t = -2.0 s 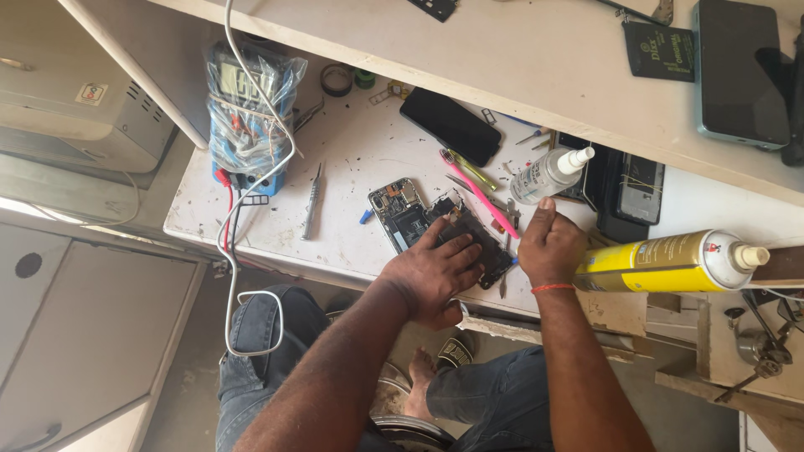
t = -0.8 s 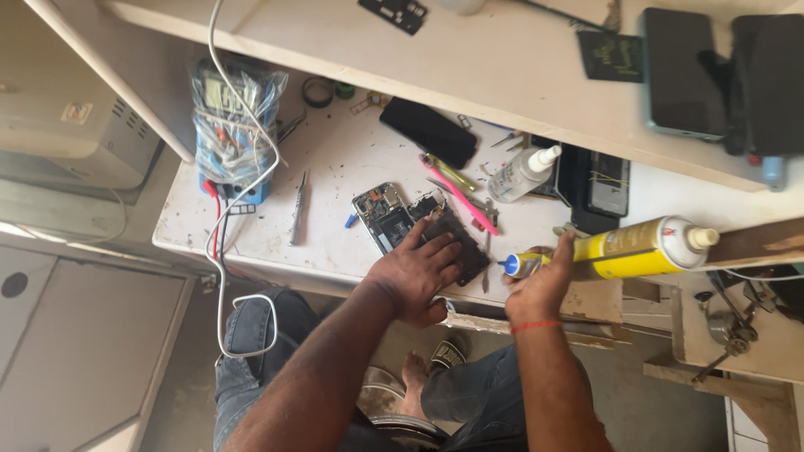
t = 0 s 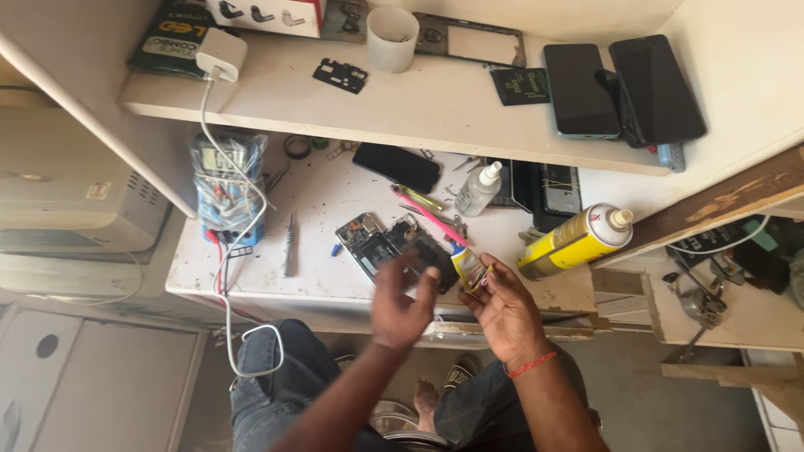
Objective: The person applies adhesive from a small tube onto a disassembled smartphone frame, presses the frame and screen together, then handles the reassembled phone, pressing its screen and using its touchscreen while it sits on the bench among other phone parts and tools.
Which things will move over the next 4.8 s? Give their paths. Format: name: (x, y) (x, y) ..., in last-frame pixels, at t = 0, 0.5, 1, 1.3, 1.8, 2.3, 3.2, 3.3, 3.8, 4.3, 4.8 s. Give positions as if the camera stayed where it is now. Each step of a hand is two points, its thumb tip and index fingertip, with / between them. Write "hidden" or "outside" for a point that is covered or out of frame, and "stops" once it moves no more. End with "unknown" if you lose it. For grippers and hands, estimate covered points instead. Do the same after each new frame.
small yellow adhesive tube with blue nozzle: (470, 270) (455, 262) (457, 270) (463, 278) (456, 288) (470, 283) (418, 214) (414, 213) (400, 218) (394, 219) (391, 220)
left hand: (439, 272)/(418, 251) (452, 267)/(454, 271) (449, 277)/(454, 278) (462, 297)/(462, 286) (453, 297)/(447, 288) (466, 298)/(474, 299) (417, 285)/(412, 245) (417, 291)/(414, 244) (419, 301)/(408, 251) stops
right hand: (493, 275)/(483, 257) (473, 289)/(471, 277) (469, 302)/(467, 296) (476, 297)/(484, 283) (466, 311)/(463, 288) (478, 292)/(479, 291) (422, 215)/(414, 207) (417, 212)/(410, 203) (408, 218)/(397, 208) (409, 218)/(391, 208) (404, 218)/(388, 210)

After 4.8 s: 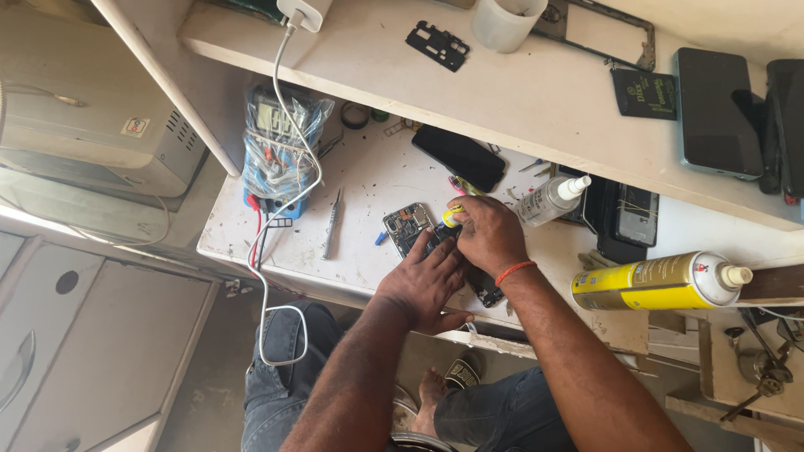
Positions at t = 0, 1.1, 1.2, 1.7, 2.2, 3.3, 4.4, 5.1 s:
small yellow adhesive tube with blue nozzle: (454, 217) (467, 206) (471, 206) (473, 206) (480, 204) (490, 209) (495, 220) (507, 243)
right hand: (469, 218)/(453, 205) (481, 210)/(469, 195) (482, 210)/(472, 197) (482, 208)/(473, 197) (493, 209)/(482, 193) (501, 211)/(490, 194) (508, 221)/(495, 207) (520, 250)/(508, 231)

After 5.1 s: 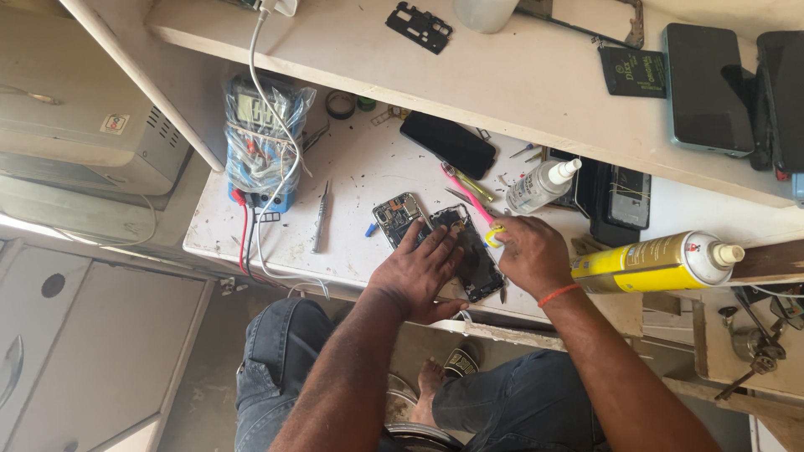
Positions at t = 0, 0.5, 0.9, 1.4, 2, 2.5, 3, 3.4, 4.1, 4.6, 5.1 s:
small yellow adhesive tube with blue nozzle: (495, 235) (501, 246) (498, 241) (489, 222) (504, 260) (511, 270) (518, 272) (517, 277) (507, 282) (504, 282) (487, 287)
right hand: (508, 242)/(496, 223) (517, 253)/(500, 231) (516, 248)/(501, 229) (502, 227)/(489, 208) (519, 264)/(504, 247) (529, 276)/(512, 257) (536, 282)/(520, 262) (535, 286)/(519, 266) (527, 289)/(508, 269) (522, 289)/(505, 270) (508, 296)/(489, 274)

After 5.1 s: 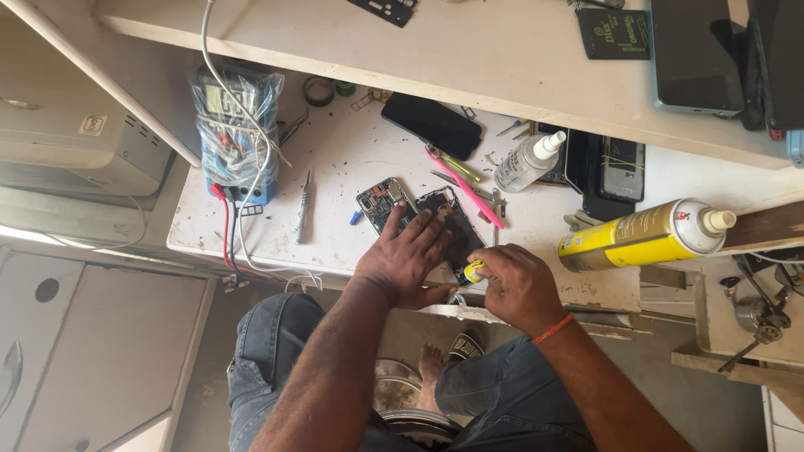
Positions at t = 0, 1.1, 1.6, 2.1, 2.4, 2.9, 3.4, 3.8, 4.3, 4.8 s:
small yellow adhesive tube with blue nozzle: (475, 270) (498, 341) (491, 354) (533, 266) (540, 254) stops
small blue tube cap: (356, 217) (356, 217) (402, 235) (467, 261) (477, 251) (480, 253) (484, 257) stops
left hand: (454, 291)/(446, 229) (450, 288)/(440, 226) (361, 221)/(361, 213) (465, 273)/(469, 251) (474, 264)/(481, 240) (477, 264)/(485, 243) (481, 267)/(489, 248) stops
right hand: (497, 278)/(476, 257) (517, 343)/(510, 328) (497, 363)/(497, 336) (543, 278)/(536, 245) (553, 261)/(552, 217) stops

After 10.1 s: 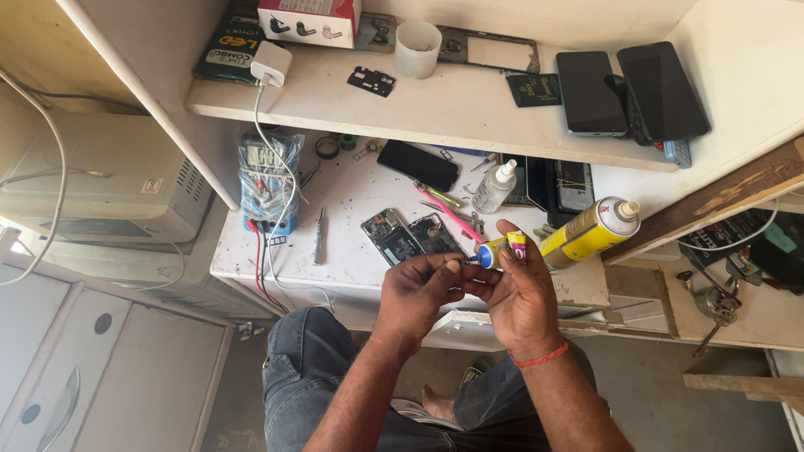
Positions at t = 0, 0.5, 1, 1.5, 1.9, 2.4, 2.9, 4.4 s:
left hand: (453, 264)/(463, 261) (453, 266)/(463, 263) (452, 265)/(461, 263) (451, 266)/(459, 264) (447, 262)/(458, 271) (451, 260)/(460, 277) (455, 263)/(459, 274) (441, 250)/(448, 292)
right hand: (509, 251)/(501, 224) (502, 255)/(498, 225) (510, 253)/(502, 225) (505, 254)/(503, 220) (503, 252)/(499, 218) (502, 253)/(498, 225) (501, 254)/(498, 225) (496, 258)/(488, 234)

